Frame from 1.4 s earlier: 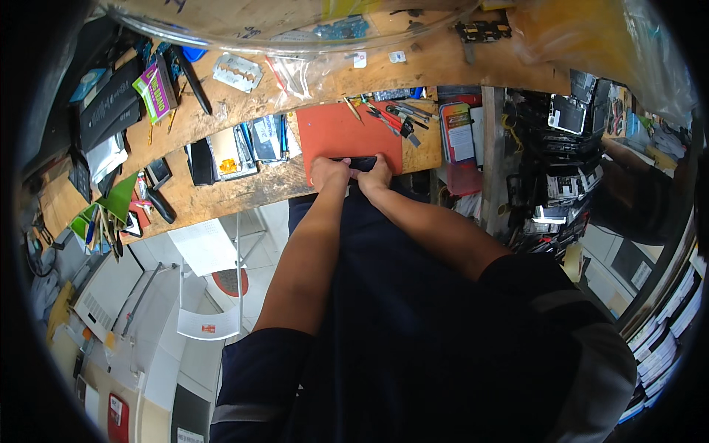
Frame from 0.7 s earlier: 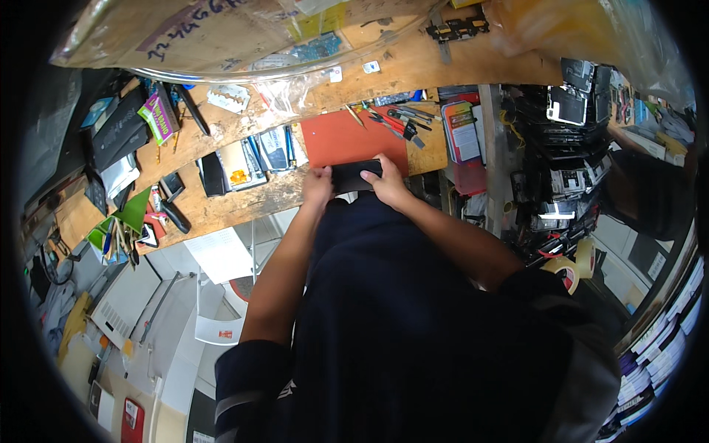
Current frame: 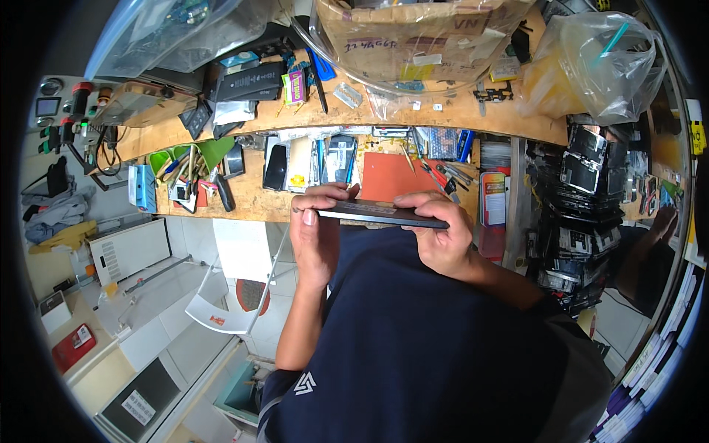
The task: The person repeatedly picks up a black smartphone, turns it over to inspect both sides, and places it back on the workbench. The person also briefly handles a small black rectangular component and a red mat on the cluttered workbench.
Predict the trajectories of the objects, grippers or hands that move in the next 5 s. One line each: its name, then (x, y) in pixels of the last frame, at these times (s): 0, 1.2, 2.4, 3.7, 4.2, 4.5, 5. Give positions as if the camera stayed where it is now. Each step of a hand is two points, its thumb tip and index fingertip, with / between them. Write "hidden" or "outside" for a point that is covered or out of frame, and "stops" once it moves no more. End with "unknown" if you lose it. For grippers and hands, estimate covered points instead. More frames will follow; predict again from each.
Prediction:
black smartphone with white label: (382, 214) (391, 185) (389, 187) (401, 214) (395, 206) (391, 219) (404, 218)
left hand: (306, 216)/(329, 204) (347, 216)/(340, 186) (359, 219)/(342, 186) (393, 224)/(377, 196) (374, 203)/(365, 198) (340, 218)/(340, 212) (309, 247)/(330, 213)
right hand: (404, 218)/(423, 209) (415, 193)/(404, 181) (408, 201)/(402, 177) (397, 227)/(426, 219) (406, 217)/(421, 208) (400, 229)/(430, 187) (434, 206)/(427, 173)

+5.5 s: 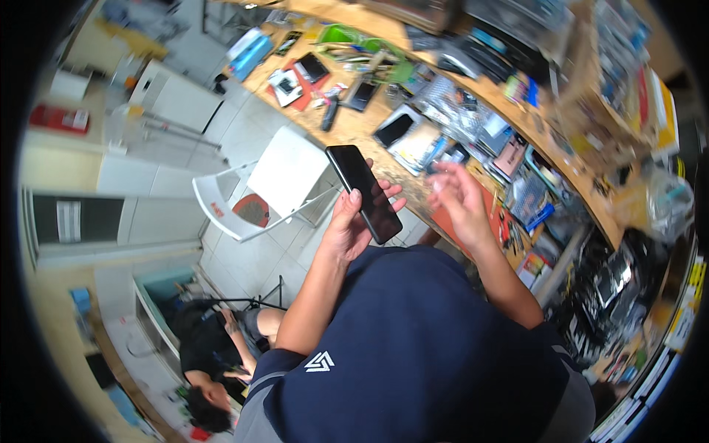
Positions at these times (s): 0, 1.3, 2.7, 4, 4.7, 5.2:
black smartphone with white label: (364, 194) (175, 308) (131, 288) (169, 346) (168, 345) (177, 369)
black multi-head charging cable: hidden hidden hidden hidden (236, 390) (191, 396)
left hand: (355, 192)/(374, 169) (168, 319)/(163, 296) (135, 304)/(126, 287) (170, 347)/(176, 357) (166, 342)/(177, 349) (178, 375)/(187, 378)
right hand: (431, 189)/(431, 166) (200, 259)/(207, 267) (130, 268)/(139, 273) (197, 360)/(198, 359) (240, 378)/(242, 378) (191, 396)/(194, 398)

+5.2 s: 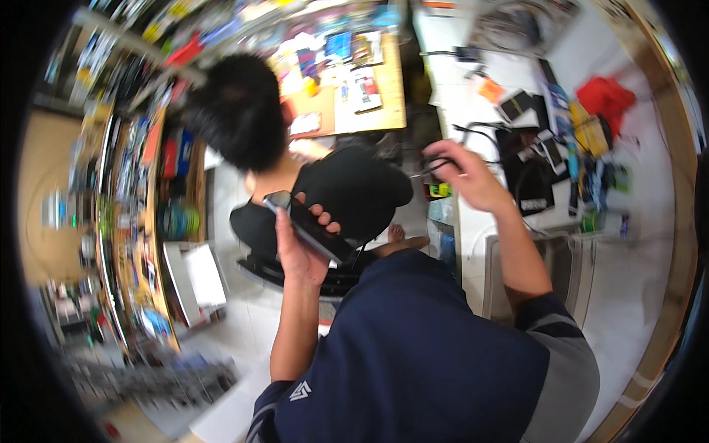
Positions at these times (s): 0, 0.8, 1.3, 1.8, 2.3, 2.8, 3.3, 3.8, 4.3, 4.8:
black smartphone with white label: (311, 229) (331, 111) (351, 118) (371, 123) (393, 142) (400, 142) (434, 148) (557, 141) (547, 123) (547, 119)
black multi-head charging cable: (438, 166) (411, 158) (412, 173) (434, 191) (444, 211) (446, 211) (463, 211) (520, 193) (515, 183) (512, 179)
left hand: (274, 206)/(306, 193) (277, 96)/(330, 60) (298, 99)/(351, 66) (292, 97)/(387, 74) (307, 105)/(405, 95) (321, 103)/(417, 99) (370, 104)/(413, 105) (351, 257)/(350, 270) (310, 275)/(308, 278) (310, 275)/(308, 276)
right hand: (437, 166)/(431, 153) (419, 171)/(401, 184) (412, 182)/(420, 192) (446, 172)/(427, 178) (447, 188)/(435, 192) (447, 186)/(437, 192) (468, 189)/(456, 171) (547, 177)/(543, 165) (541, 163)/(539, 151) (542, 159)/(539, 149)

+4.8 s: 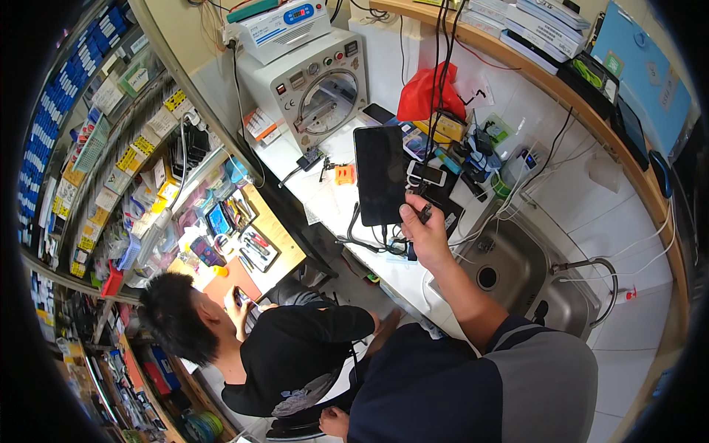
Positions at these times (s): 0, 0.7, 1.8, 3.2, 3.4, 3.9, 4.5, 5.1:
black smartphone with white label: (380, 175) (386, 176) (390, 195) (400, 216) stops
black multi-head charging cable: (399, 237) (402, 236) (411, 239) (432, 244) stops
left hand: (333, 409)/(332, 412) (332, 410)/(333, 413) (333, 410)/(333, 413) (334, 412)/(332, 415) (333, 411)/(331, 413) (335, 406)/(332, 412) (334, 409)/(335, 413) (348, 403)/(346, 406)
right hand: (402, 207)/(397, 199) (407, 205)/(400, 197) (409, 214)/(410, 210) (352, 344)/(352, 341) (362, 321)/(361, 319) (353, 334)/(353, 331) (357, 335)/(356, 331) (360, 362)/(361, 358)

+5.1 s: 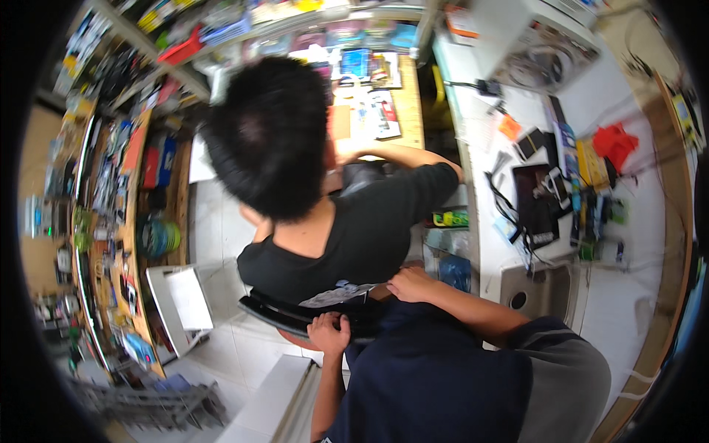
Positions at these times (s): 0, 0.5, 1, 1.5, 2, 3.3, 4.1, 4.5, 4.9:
black rectangular pouch with strap: hidden hidden hidden hidden hidden hidden (137, 116) (131, 112) (120, 114)
left hand: (345, 318)/(339, 318) (360, 323)/(350, 316) (298, 369)/(303, 362) (254, 369)/(260, 365) (224, 308)/(227, 309) (131, 209)/(134, 209) (179, 203)/(184, 205) (180, 201)/(186, 206) (173, 218)/(178, 225)
right hand: (390, 289)/(392, 285) (356, 315)/(354, 303) (309, 349)/(310, 344) (273, 355)/(271, 349) (231, 306)/(229, 298) (141, 171)/(144, 171) (124, 111)/(126, 109) (122, 116)/(120, 117) (116, 112)/(120, 110)

